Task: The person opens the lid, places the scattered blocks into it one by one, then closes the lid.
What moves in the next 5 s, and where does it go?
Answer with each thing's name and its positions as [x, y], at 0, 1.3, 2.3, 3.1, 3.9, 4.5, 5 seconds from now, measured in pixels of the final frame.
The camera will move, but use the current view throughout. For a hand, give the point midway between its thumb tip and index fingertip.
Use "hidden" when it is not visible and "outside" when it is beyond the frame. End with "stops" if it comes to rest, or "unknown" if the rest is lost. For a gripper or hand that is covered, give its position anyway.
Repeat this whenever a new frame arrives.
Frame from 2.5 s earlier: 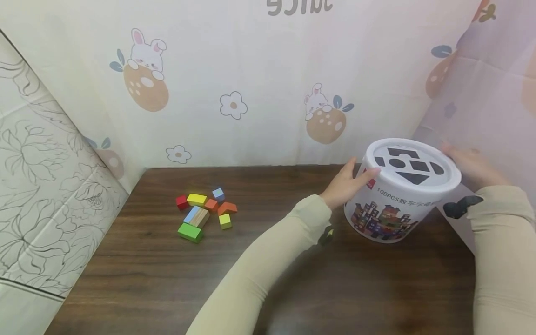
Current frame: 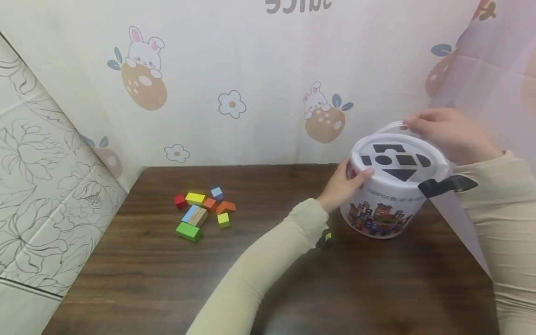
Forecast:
white printed toy bucket: [385, 195] [300, 215] stops
white shape-sorter lid: [398, 161] [304, 183] stops
left hand: [372, 163] [277, 182] stops
right hand: [414, 125] [311, 151] [324, 151] [327, 171] [333, 175] [322, 216] [325, 215]

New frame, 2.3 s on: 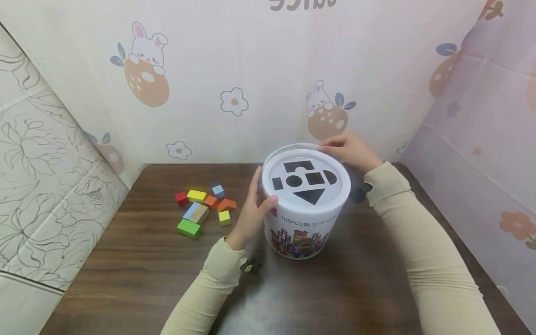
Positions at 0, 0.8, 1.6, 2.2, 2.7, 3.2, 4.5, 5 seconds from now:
white shape-sorter lid: [306, 181] [306, 181] [306, 181] [305, 181] [305, 182] [305, 181] [323, 148] [379, 131]
right hand: [326, 150] [329, 171] [335, 174] [324, 215] [326, 214] [325, 214] [366, 160] [429, 130]

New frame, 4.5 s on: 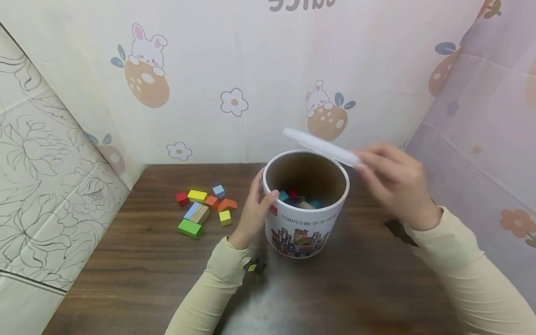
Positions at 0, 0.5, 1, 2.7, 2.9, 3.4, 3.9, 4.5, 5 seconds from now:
white shape-sorter lid: [322, 147] [379, 130] [373, 179] [366, 209] stops
left hand: [280, 179] [280, 179] [280, 180] [279, 179] [279, 180] [280, 180] [270, 178] [239, 203] [234, 220]
right hand: [365, 159] [428, 129] [412, 167] [395, 183] [373, 163] [347, 168] stops

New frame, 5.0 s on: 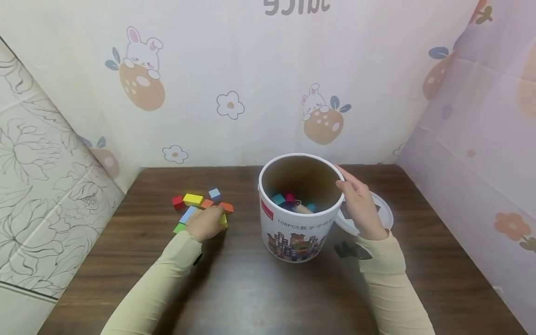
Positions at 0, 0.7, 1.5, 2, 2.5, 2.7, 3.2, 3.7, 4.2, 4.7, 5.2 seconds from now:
small yellow cube: [224, 221] [230, 194] [295, 180] [302, 189] [300, 209] stops
green rectangular block: [178, 229] [178, 229] [178, 229] [178, 229] [178, 229] [178, 229] [178, 229] [189, 232] [187, 235] [198, 223] [225, 187]
left hand: [231, 224] [242, 194] [310, 182] [315, 190] [315, 183] [308, 173] [236, 186] [197, 233] [188, 238] [199, 225] [226, 189]

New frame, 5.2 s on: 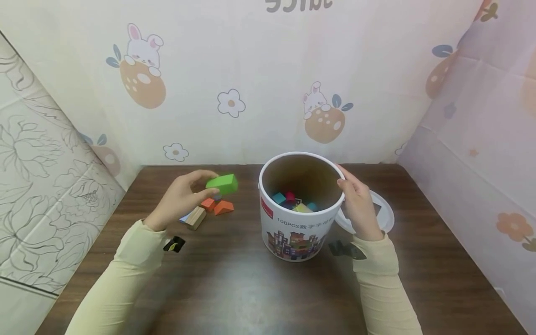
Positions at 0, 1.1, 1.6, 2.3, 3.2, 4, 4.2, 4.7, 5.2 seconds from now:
green rectangular block: [222, 184] [311, 185] hidden hidden hidden hidden hidden hidden hidden
plain wooden rectangular block: [196, 218] [196, 218] [196, 218] [196, 218] [196, 218] [198, 216] [197, 214] [194, 203] [206, 181]
left hand: [226, 188] [316, 184] [318, 186] [284, 167] [202, 214] [203, 217] [201, 216] [199, 201] [211, 180]

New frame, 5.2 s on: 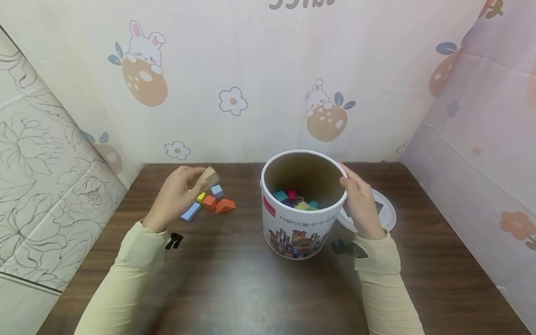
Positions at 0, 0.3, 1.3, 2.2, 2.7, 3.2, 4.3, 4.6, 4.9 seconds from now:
plain wooden rectangular block: [208, 179] [227, 169] [321, 176] [316, 201] stops
long light blue block: [191, 212] [191, 212] [191, 212] [191, 212] [191, 212] [191, 212] [195, 208] [194, 205] [194, 199]
left hand: [213, 178] [234, 168] [330, 175] [329, 187] [267, 164] [204, 191] [197, 212] [195, 207] [196, 200]

